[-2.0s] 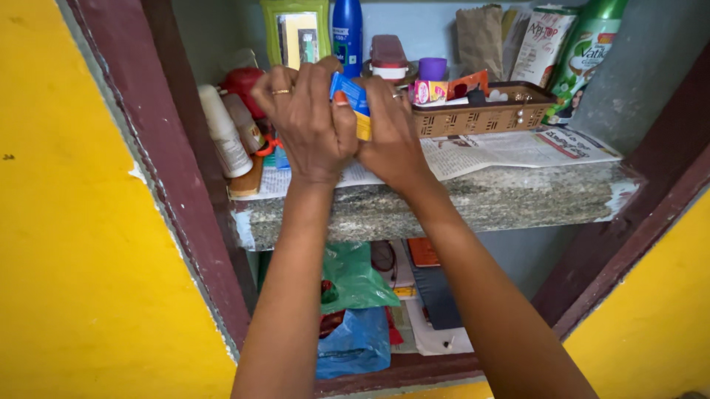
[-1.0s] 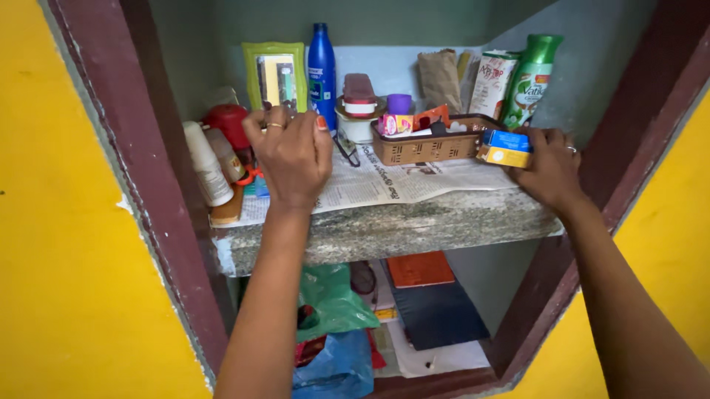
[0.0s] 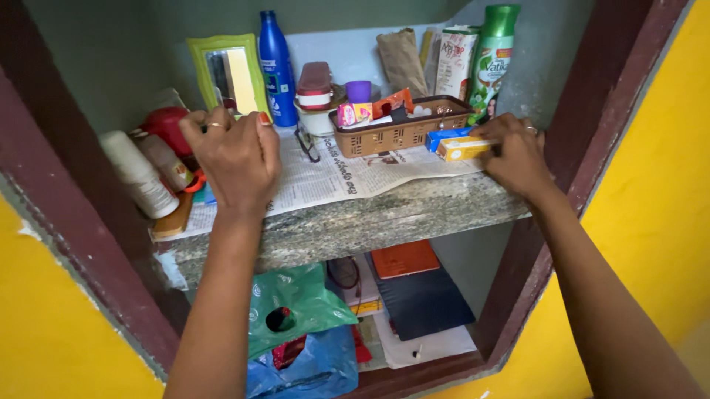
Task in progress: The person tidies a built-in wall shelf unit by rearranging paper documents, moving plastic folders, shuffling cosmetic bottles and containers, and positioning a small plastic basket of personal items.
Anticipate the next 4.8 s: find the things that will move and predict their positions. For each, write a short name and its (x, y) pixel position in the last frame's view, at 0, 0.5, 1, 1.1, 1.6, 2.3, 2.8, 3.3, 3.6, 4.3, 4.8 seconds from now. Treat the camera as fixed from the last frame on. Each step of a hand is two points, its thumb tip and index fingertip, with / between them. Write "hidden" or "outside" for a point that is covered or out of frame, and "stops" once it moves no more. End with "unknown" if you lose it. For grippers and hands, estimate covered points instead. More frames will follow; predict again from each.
blue and yellow toothpaste boxes: (458, 143) (456, 143) (501, 137) (502, 137) (458, 137) stops
small jar with yellow lid: hidden hidden hidden hidden (213, 145) (213, 145) (213, 145) (213, 145) (224, 146) (260, 128) (340, 101)
left hand: (263, 119)/(261, 125) (255, 121)/(257, 127) (260, 123)/(261, 126) (258, 124)/(258, 127) (143, 129)/(159, 122) (288, 142)/(276, 151) (198, 130)/(186, 132) (117, 154)/(130, 141) (111, 153)/(125, 142) (234, 162)/(234, 139) (250, 173)/(250, 156)
right hand: (485, 159)/(477, 135) (477, 156)/(468, 123) (431, 158)/(432, 145) (432, 157)/(434, 145) (429, 152)/(436, 137) (372, 157)/(368, 134) (214, 150)/(203, 120) (220, 158)/(187, 133) (204, 155)/(208, 134) (248, 139)/(251, 117) (330, 101)/(333, 86)

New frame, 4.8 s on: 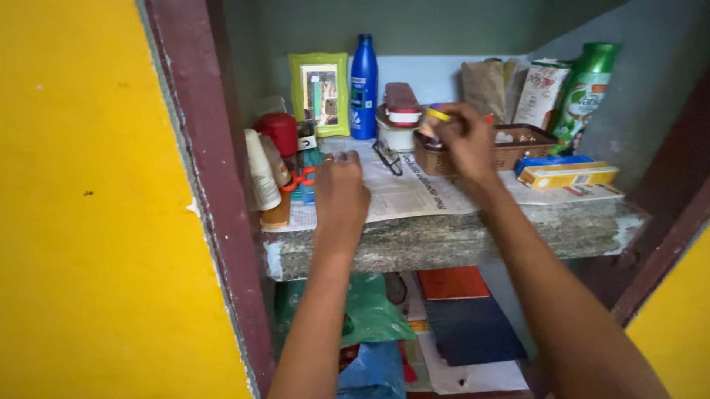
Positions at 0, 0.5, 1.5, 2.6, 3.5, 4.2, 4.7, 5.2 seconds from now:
small jar with yellow lid: (433, 123) (440, 126) (435, 129) (527, 106) (549, 130) (541, 129) (534, 128) (534, 128)
right hand: (434, 122)/(438, 108) (442, 129)/(442, 112) (440, 134)/(444, 123) (521, 102)/(534, 92) (563, 132)/(551, 116) (539, 107)/(524, 94) (388, 119)/(386, 103) (413, 108)/(418, 86)

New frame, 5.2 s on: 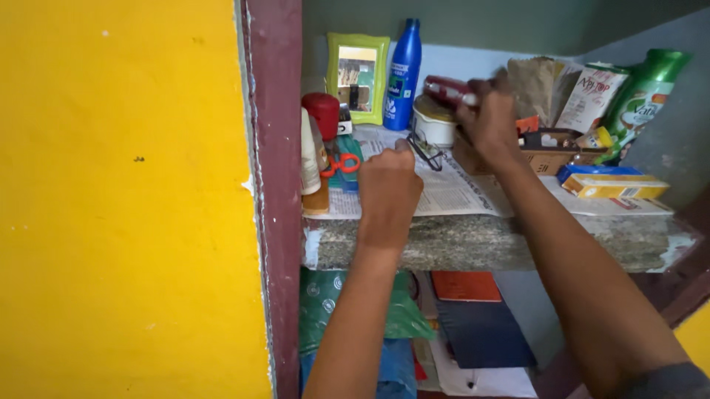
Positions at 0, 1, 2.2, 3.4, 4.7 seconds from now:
long maroon and white case: (450, 92) outside (461, 299) (448, 294) (448, 294)
left hand: (402, 168)/(400, 155) (511, 381)/(533, 351) (462, 319)/(437, 309) (469, 383)/(472, 357) (355, 208)/(359, 164)
right hand: (463, 107)/(471, 84) outside (464, 333)/(463, 321) (474, 365)/(468, 345) (463, 224)/(458, 204)

